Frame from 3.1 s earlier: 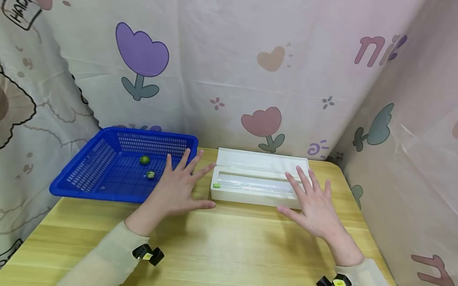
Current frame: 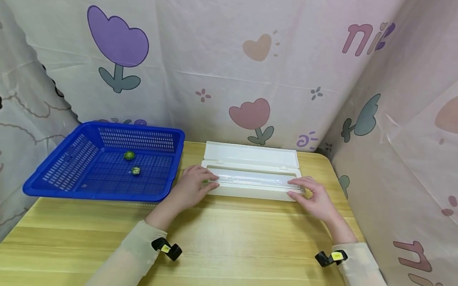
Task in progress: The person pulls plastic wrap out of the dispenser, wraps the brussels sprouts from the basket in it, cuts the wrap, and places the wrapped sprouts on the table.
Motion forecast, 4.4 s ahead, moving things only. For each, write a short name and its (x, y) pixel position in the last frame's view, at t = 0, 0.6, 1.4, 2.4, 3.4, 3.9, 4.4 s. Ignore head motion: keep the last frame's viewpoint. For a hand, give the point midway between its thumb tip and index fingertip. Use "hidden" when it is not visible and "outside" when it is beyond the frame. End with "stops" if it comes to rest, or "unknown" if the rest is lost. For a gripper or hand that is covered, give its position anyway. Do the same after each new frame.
clear plastic wrap: (253, 180) (254, 178) (254, 175) (254, 172) (251, 171) stops
left hand: (214, 183) (214, 180) (215, 182) (216, 182) (212, 175) (209, 176) (211, 170)
right hand: (286, 190) (288, 185) (289, 169) (291, 161) (289, 171) (288, 176) (288, 172)

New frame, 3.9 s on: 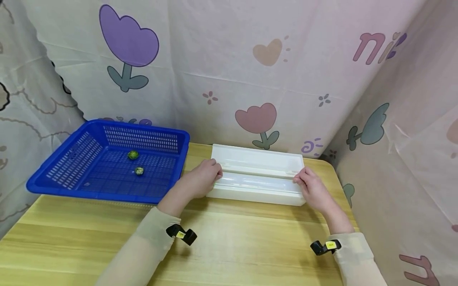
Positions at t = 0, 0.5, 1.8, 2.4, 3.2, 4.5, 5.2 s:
clear plastic wrap: (258, 179) (258, 177) (259, 175) (259, 174) (261, 172) (263, 167) (265, 163)
left hand: (214, 179) (216, 173) (215, 168) (216, 164) (216, 157) (217, 146) (218, 140)
right hand: (293, 182) (294, 178) (298, 177) (300, 176) (305, 172) (316, 166) (323, 160)

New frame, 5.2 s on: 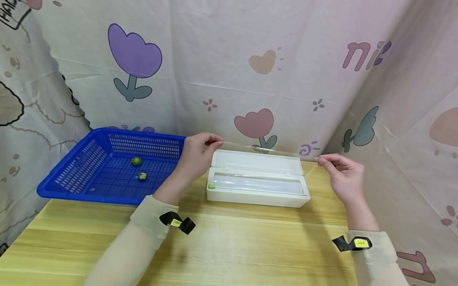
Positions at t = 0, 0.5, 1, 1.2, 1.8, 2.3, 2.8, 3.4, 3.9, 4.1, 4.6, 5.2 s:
clear plastic wrap: (263, 164) (265, 162) (267, 160) (267, 160) (269, 158) (271, 160) (273, 166) (273, 176) (270, 187) (268, 191) (265, 203) (263, 219)
left hand: (218, 143) (218, 137) (218, 133) (218, 132) (218, 130) (218, 133) (217, 144) (212, 168) (209, 189) (207, 196) (206, 219) (205, 240)
right hand: (318, 160) (323, 156) (330, 153) (332, 153) (341, 153) (350, 156) (355, 168) (354, 184) (347, 202) (343, 209) (334, 229) (324, 251)

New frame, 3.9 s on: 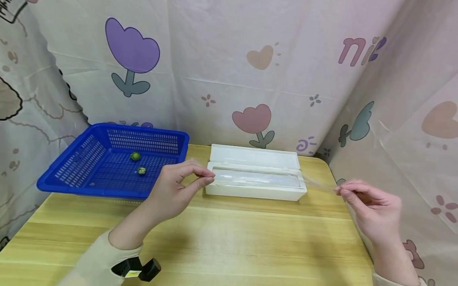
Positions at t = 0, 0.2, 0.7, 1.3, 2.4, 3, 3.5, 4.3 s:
clear plastic wrap: (267, 180) (265, 184) (262, 196) (260, 212) (255, 224) (255, 226) stops
left hand: (207, 182) (206, 189) (205, 211) (204, 231) (198, 254) (201, 262) stops
right hand: (341, 194) (336, 201) (328, 220) (319, 242) (306, 265) (301, 265) (300, 265) (295, 267)

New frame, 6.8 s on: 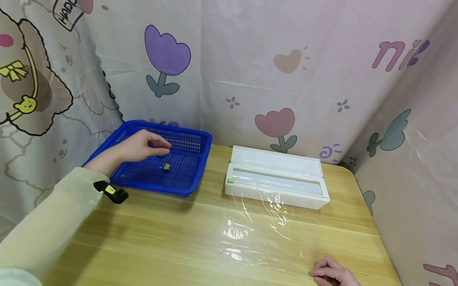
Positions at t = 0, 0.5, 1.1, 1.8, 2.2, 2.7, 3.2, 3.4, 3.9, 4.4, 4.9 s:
pale green brussels sprout: (166, 167) (166, 167) (167, 166) (164, 165) (165, 163) (167, 160) (169, 159) (170, 157) (169, 155) (179, 160) (198, 169)
left hand: (162, 150) (161, 156) (164, 162) (160, 168) (162, 166) (163, 162) (165, 161) (166, 160) (165, 158) (174, 163) (193, 172)

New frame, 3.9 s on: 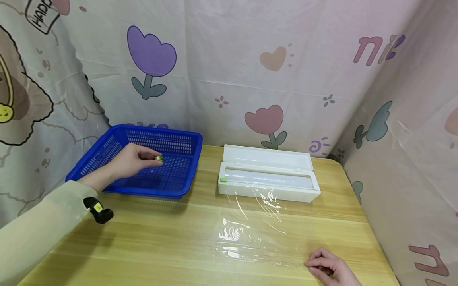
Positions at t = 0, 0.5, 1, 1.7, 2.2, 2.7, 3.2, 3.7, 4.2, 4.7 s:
pale green brussels sprout: (159, 158) (169, 163) (189, 171) (225, 193) (244, 208) (253, 224) (259, 234) (264, 240) (266, 245) (266, 248)
left hand: (155, 161) (164, 166) (185, 174) (223, 197) (243, 214) (252, 230) (257, 242) (262, 247) (264, 252) (265, 254)

